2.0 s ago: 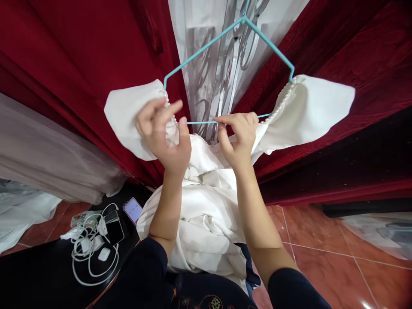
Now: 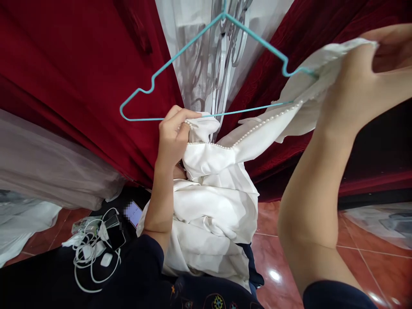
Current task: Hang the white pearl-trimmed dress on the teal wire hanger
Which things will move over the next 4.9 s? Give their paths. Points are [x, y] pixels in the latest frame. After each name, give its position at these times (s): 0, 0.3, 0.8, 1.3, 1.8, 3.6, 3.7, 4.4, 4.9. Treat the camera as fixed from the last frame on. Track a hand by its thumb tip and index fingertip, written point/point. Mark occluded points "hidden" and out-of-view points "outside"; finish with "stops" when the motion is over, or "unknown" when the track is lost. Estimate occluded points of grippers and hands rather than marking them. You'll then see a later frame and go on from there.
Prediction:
white pearl-trimmed dress: [212, 180] [213, 182] [205, 190] [199, 183] [203, 184] [209, 179] [208, 179] [203, 183] [202, 184]
teal wire hanger: [222, 114] [225, 114] [215, 117] [219, 119] [224, 117] [223, 118] [222, 117] [217, 118] [213, 118]
left hand: [188, 118]/[200, 120] [189, 117]/[199, 118] [186, 138]/[194, 130] [119, 73]/[108, 82] [151, 103]/[144, 99] [201, 124]/[218, 123] [199, 124]/[216, 122] [154, 94]/[151, 83] [156, 126]/[152, 124]
right hand: [358, 57]/[348, 47] [322, 116]/[325, 105] [231, 118]/[224, 118] [233, 122]/[227, 118] [234, 121]/[227, 118] [328, 35]/[332, 3] [322, 41]/[321, 19] [222, 124]/[217, 116] [218, 118]/[216, 117]

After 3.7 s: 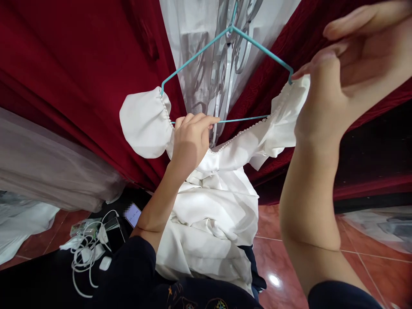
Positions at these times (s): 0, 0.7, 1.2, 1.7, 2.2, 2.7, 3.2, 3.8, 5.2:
white pearl-trimmed dress: [212, 182] [208, 186] [205, 187] [210, 185] [214, 183] [213, 185] [213, 191] [207, 184] [220, 182]
teal wire hanger: [227, 121] [221, 122] [218, 122] [222, 118] [227, 114] [228, 116] [227, 120] [227, 120] [233, 119]
left hand: [204, 127]/[221, 126] [162, 98]/[159, 87] [161, 129]/[157, 126] [190, 125]/[199, 119] [188, 126]/[201, 121] [188, 125]/[200, 120] [190, 130]/[201, 129] [119, 84]/[115, 86] [210, 124]/[224, 127]
right hand: [326, 52]/[325, 33] [226, 128]/[221, 120] [223, 122]/[221, 121] [231, 123]/[227, 113] [295, 84]/[295, 71] [308, 123]/[299, 118] [249, 122]/[238, 119] [250, 124]/[240, 120] [336, 77]/[345, 53]

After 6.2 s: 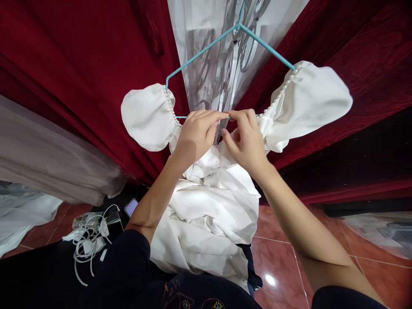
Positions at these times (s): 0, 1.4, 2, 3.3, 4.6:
left hand: [214, 121]/[228, 121] [198, 132]/[209, 132] [195, 119]/[210, 117] [138, 98]/[136, 99] [208, 121]/[220, 122]
right hand: [223, 130]/[224, 115] [232, 116]/[227, 117] [325, 73]/[316, 67] [253, 113]/[248, 118] [333, 57]/[347, 12]

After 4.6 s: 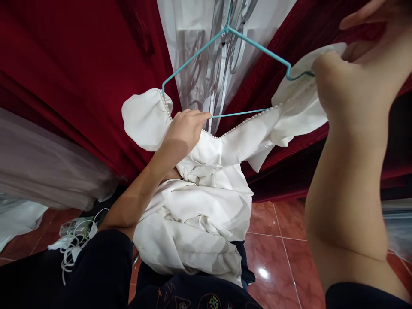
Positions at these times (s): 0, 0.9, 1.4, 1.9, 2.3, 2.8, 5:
white pearl-trimmed dress: [209, 179] [199, 176] [204, 183] [205, 177] stops
teal wire hanger: [224, 115] [215, 114] [214, 115] [219, 110] [223, 112] [218, 111] [220, 113]
left hand: [199, 121]/[212, 122] [117, 82]/[119, 80] [187, 144]/[194, 149] [179, 120]/[188, 115] [182, 121]/[191, 121] [174, 120]/[185, 118] [185, 118]/[207, 117]
right hand: [312, 61]/[322, 21] [222, 116]/[218, 117] [221, 116]/[218, 118] [259, 97]/[286, 72] [327, 80]/[320, 68] [292, 125]/[290, 130] [256, 122]/[253, 110]

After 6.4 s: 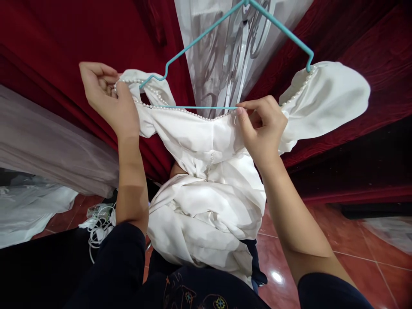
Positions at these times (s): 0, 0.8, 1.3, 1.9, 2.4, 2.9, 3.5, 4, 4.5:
white pearl-trimmed dress: [209, 172] [211, 176] [213, 174] [215, 174] [215, 179] [213, 178] [216, 176] stops
teal wire hanger: [229, 108] [231, 107] [234, 101] [235, 104] [235, 104] [237, 104] [237, 105] [239, 106] [235, 108]
left hand: [127, 80]/[118, 81] [181, 126]/[191, 127] [189, 111]/[200, 112] [187, 108]/[195, 114] [188, 111]/[198, 112] [145, 99]/[146, 105] [213, 97]/[221, 98] [210, 111]/[227, 111] [207, 113]/[223, 115]

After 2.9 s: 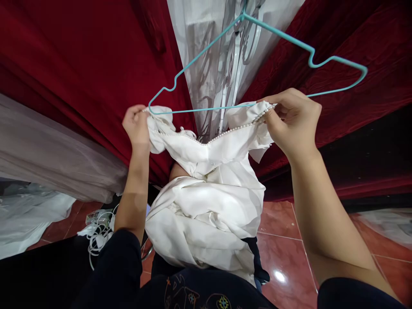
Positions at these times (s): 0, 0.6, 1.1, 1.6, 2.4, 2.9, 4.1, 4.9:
teal wire hanger: [233, 107] [233, 108] [235, 109] [232, 110] [223, 110] [227, 109] [231, 104] [232, 105]
left hand: [144, 104]/[146, 109] [211, 101]/[218, 102] [208, 114]/[224, 114] [205, 116]/[220, 117] [157, 83]/[159, 85] [159, 119]/[158, 119] [180, 118]/[193, 117] [182, 114]/[191, 112]

